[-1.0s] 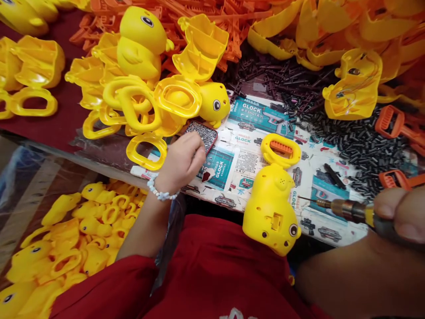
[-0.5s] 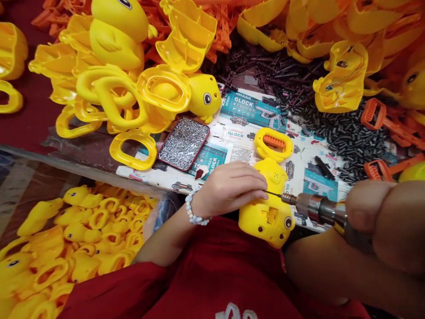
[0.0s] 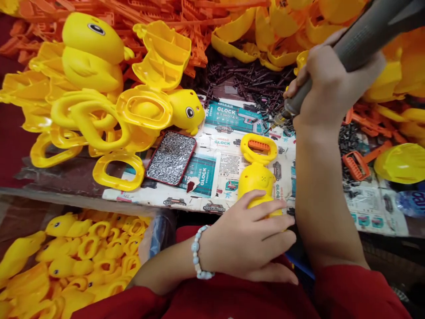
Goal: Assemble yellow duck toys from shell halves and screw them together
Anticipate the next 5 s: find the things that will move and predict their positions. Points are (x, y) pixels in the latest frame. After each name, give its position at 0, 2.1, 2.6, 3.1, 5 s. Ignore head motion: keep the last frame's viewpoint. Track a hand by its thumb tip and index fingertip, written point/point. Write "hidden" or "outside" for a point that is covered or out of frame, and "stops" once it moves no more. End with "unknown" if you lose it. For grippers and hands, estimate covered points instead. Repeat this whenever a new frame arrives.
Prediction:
assembled yellow duck toy: (258, 186) (266, 203) (267, 203) (265, 196) (260, 207)
grey electric screwdriver: (349, 55) hidden hidden (360, 121) hidden
left hand: (307, 286)/(290, 240) (258, 197)/(261, 196) (276, 225)/(272, 189) (301, 266)/(297, 228) (249, 192)/(251, 188)

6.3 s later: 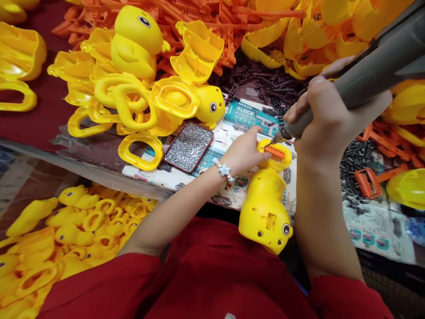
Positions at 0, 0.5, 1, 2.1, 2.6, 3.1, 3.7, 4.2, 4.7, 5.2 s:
assembled yellow duck toy: (267, 200) (265, 200) (265, 200) (253, 200) (245, 200) (192, 166) (210, 154) outside stops
grey electric screwdriver: (349, 89) (355, 100) (349, 107) (340, 107) (347, 128) outside stops
yellow duck shell half with loop handle: (19, 64) (19, 64) (19, 64) (19, 64) (19, 64) (19, 64) (19, 64) (143, 116) (202, 141) (258, 194)
left hand: (267, 156)/(263, 132) (269, 155)/(272, 144) (270, 156)/(265, 133) (267, 157)/(264, 129) (266, 161)/(264, 136) (174, 127)/(176, 113) (210, 174)/(196, 127) unknown
right hand: (313, 82)/(320, 95) (336, 80)/(339, 81) (330, 88)/(332, 75) (306, 103)/(311, 114) (319, 113)/(336, 112) (286, 229)/(292, 208) (268, 198)/(262, 187) unknown

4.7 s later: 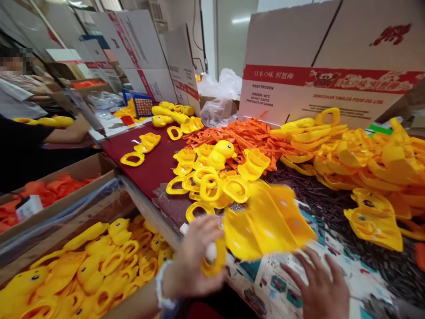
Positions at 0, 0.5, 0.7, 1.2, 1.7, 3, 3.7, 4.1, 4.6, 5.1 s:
yellow duck shell half with loop handle: (256, 229) (298, 311) (283, 307) (291, 301) (291, 302) (294, 301) (292, 296) (290, 300) (289, 306) (289, 306)
small dark plastic pin: hidden hidden hidden (306, 212) (292, 251) stops
small dark plastic pin: hidden hidden hidden hidden hidden (331, 238) (303, 254) (301, 254) (311, 262) (311, 262)
left hand: (219, 264)/(221, 233) outside/(308, 315) outside/(293, 312) outside/(320, 314) outside/(317, 315) outside/(319, 312) outside/(319, 311) outside/(319, 312) (237, 184)/(238, 181) unknown
right hand: (324, 275)/(312, 255) (305, 220)/(305, 226) (297, 187)/(302, 189) (304, 207)/(306, 210) (303, 253)/(300, 258) (335, 239)/(335, 230) (314, 259)/(311, 260) (312, 259)/(307, 260) (333, 268)/(328, 257) (333, 261)/(327, 258)

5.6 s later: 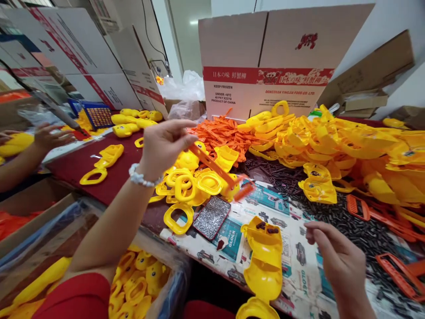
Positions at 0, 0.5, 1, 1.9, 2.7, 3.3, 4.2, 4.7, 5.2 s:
yellow duck shell half with loop handle: (264, 269) (263, 270) (266, 279) (283, 293) (284, 295) (290, 300) stops
orange plastic lever with handle: (219, 170) (285, 294) (284, 291) (289, 293) (287, 291) (290, 300) (292, 299) (289, 299) (292, 292)
left hand: (196, 132)/(195, 126) (248, 236)/(255, 228) (254, 229)/(266, 217) (276, 239)/(271, 229) (277, 239)/(276, 232) (277, 237)/(276, 234) (271, 245)/(276, 232) (268, 257)/(272, 245) (269, 258)/(273, 244)
right hand: (312, 229)/(305, 226) (288, 309)/(271, 274) (284, 274)/(273, 250) (287, 284)/(283, 270) (299, 274)/(294, 273) (301, 235)/(301, 234) (281, 252)/(278, 251) (279, 252)/(276, 251) (282, 254)/(285, 246)

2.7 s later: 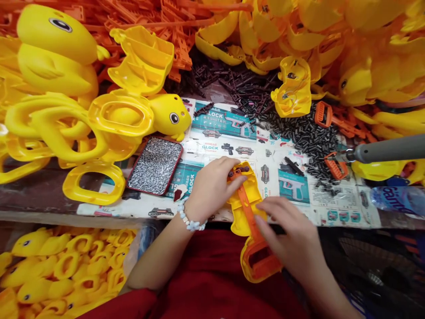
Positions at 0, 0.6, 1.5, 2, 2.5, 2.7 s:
yellow duck shell half with loop handle: (248, 213) (253, 213) (256, 215) (255, 218) (257, 216) (263, 195)
orange plastic lever with handle: (252, 222) (254, 224) (258, 229) (255, 232) (258, 227) (265, 208)
left hand: (243, 174)/(241, 166) (242, 172)/(242, 168) (236, 182)/(241, 167) (233, 196)/(236, 183) (234, 197)/(238, 183) (228, 210)/(229, 178)
right hand: (266, 204)/(260, 203) (268, 162)/(268, 161) (247, 189)/(243, 188) (245, 189)/(242, 189) (249, 192)/(252, 183) (277, 154)/(274, 147)

